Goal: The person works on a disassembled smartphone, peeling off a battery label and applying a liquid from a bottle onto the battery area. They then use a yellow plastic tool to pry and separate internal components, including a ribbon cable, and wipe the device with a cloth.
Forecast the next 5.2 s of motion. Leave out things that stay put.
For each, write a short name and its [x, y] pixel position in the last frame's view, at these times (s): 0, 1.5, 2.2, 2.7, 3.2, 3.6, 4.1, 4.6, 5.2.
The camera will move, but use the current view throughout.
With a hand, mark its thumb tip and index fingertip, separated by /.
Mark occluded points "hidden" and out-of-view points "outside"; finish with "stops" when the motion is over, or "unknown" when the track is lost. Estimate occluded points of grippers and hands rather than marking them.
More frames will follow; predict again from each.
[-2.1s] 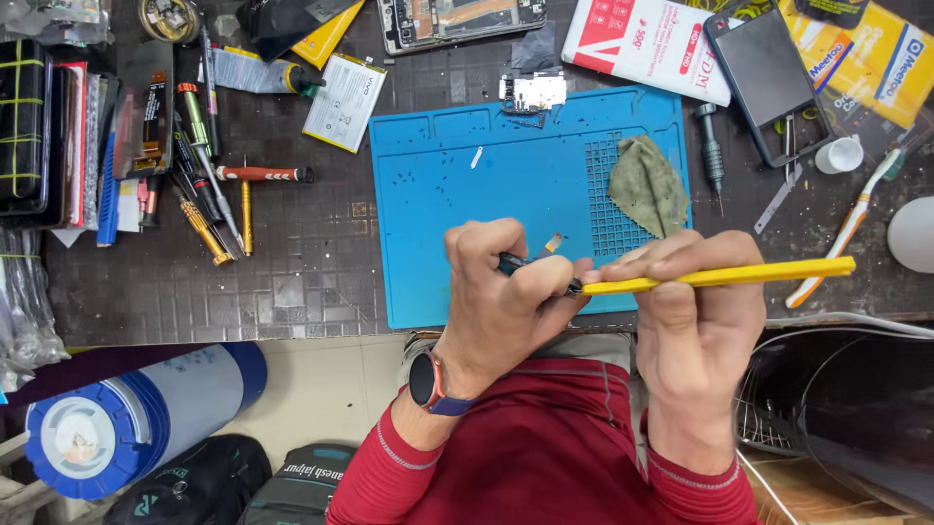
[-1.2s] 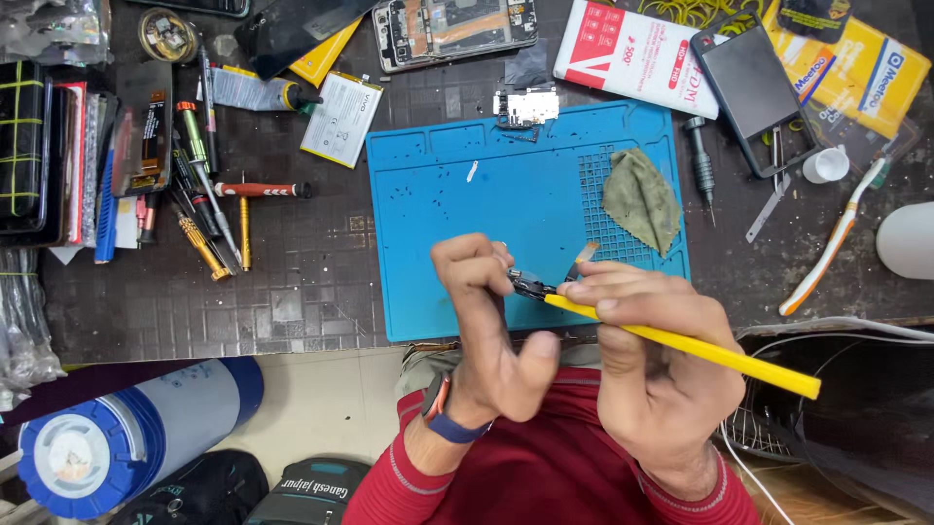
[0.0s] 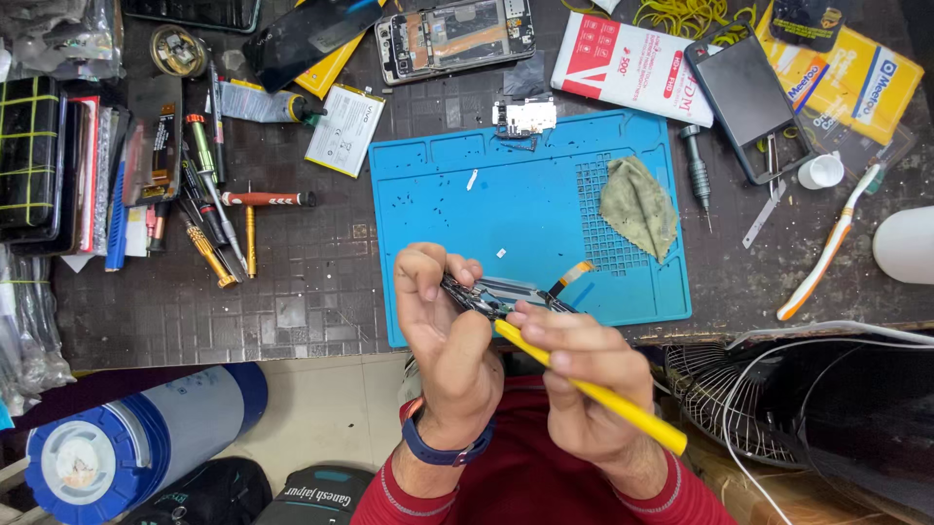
cracked black smartphone: [504, 299] [480, 290] [505, 299] [507, 289] [510, 287] [501, 276] [498, 279] [503, 278] [507, 278]
yellow utility knife: [588, 385] [589, 325] [672, 218] [740, 156] [805, 97] [856, 51] stops
thin plastic sheet with black printed side: [804, 23] [804, 23] [804, 23] [804, 23] [712, 206] [631, 367] [548, 415] [468, 429] [557, 418]
left hand: [475, 326]/[440, 291] [473, 309]/[449, 268] [453, 303]/[433, 277] [452, 265]/[426, 256] [456, 261]/[431, 252] [472, 267]/[445, 249] [476, 268]/[446, 256] [472, 281]/[441, 258] [472, 307]/[434, 266]
right hand: [549, 370]/[563, 356] [551, 319]/[562, 303] [642, 231]/[631, 219] outside outside [545, 285]/[597, 275] [515, 315]/[558, 314] [507, 334]/[524, 342] [507, 347]/[563, 327]

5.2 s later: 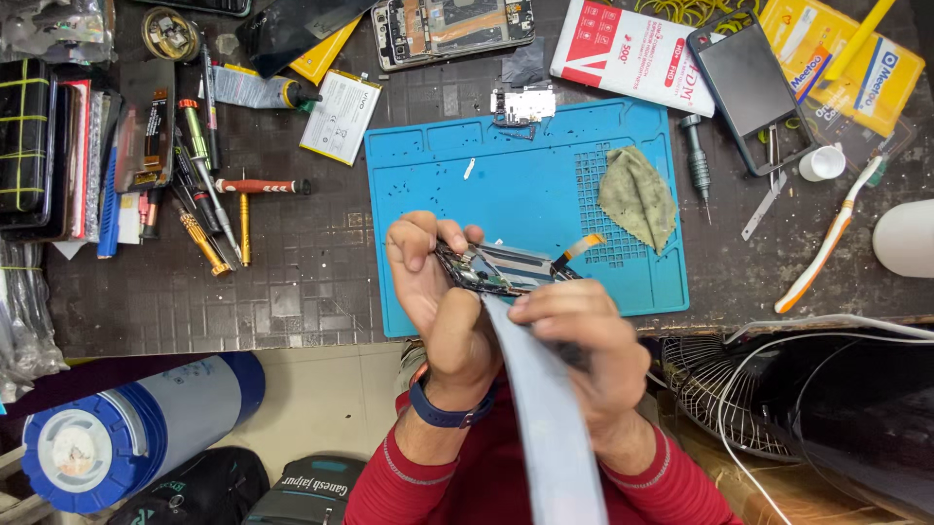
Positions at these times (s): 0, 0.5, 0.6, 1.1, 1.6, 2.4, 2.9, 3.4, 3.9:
cracked black smartphone: [504, 270] [498, 268] [495, 267] [500, 271] [499, 268] [476, 260] [501, 263] [488, 264] [504, 267]
thin plastic sheet with black printed side: [547, 411] [673, 199] [660, 204] [648, 215] [596, 208] [649, 233] [597, 355] [619, 374] [613, 400]
left hand: [467, 299]/[429, 258] [465, 296]/[425, 256] [466, 295]/[426, 255] [459, 295]/[414, 260] [460, 296]/[417, 259] [462, 285]/[421, 248] [464, 271]/[419, 250] [463, 297]/[420, 255] [498, 311]/[445, 283]
right hand: [502, 340]/[559, 320] [584, 285]/[617, 240] [579, 291]/[613, 242] [595, 281]/[713, 221] [632, 235]/[643, 159] [554, 292]/[636, 262] [523, 330]/[589, 315] [512, 335]/[556, 303] [525, 336]/[579, 328]

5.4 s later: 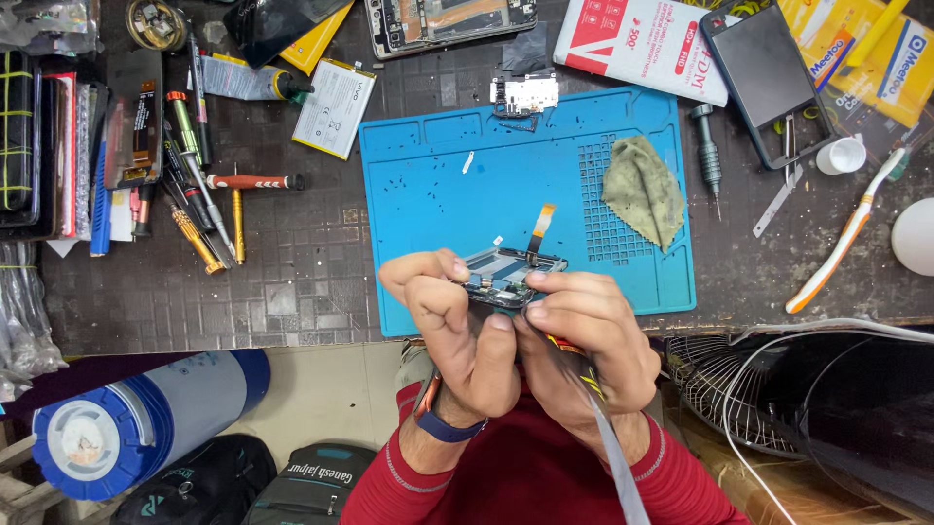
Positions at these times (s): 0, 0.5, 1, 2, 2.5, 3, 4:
cracked black smartphone: [508, 277] [504, 277] [511, 278] [522, 280] [516, 280] [500, 273] [512, 234]
thin plastic sheet with black printed side: [606, 430] [580, 401] [638, 423] [729, 424] [726, 412] [709, 386] [767, 287]
left hand: [501, 319]/[465, 316] [498, 327]/[470, 316] [507, 326]/[478, 318] [523, 315]/[500, 308] [515, 308]/[484, 306] [498, 298]/[460, 283] [541, 233]/[484, 171]
right hand: [511, 310]/[542, 314] [508, 310]/[535, 309] [514, 320]/[536, 308] [555, 297]/[578, 289] [552, 299]/[571, 290] [533, 284]/[542, 274] [576, 245]/[586, 236]

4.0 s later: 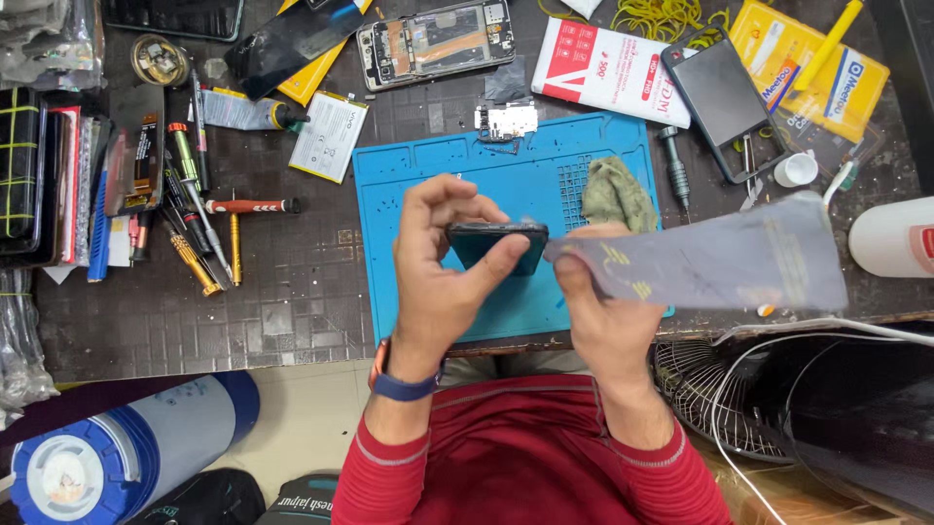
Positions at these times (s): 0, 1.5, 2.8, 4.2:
cracked black smartphone: [498, 245] [519, 276] stops
thin plastic sheet with black printed side: [708, 262] [558, 160] stops
white plastic bottle: [893, 238] [796, 162] [714, 133] [697, 136]
left hand: [524, 243]/[471, 189] [488, 217]/[529, 222] [488, 213]/[534, 220] [493, 212]/[535, 214]
right hand: [556, 255]/[565, 247] [726, 195]/[816, 144] [697, 167]/[663, 155] [694, 167]/[651, 161]

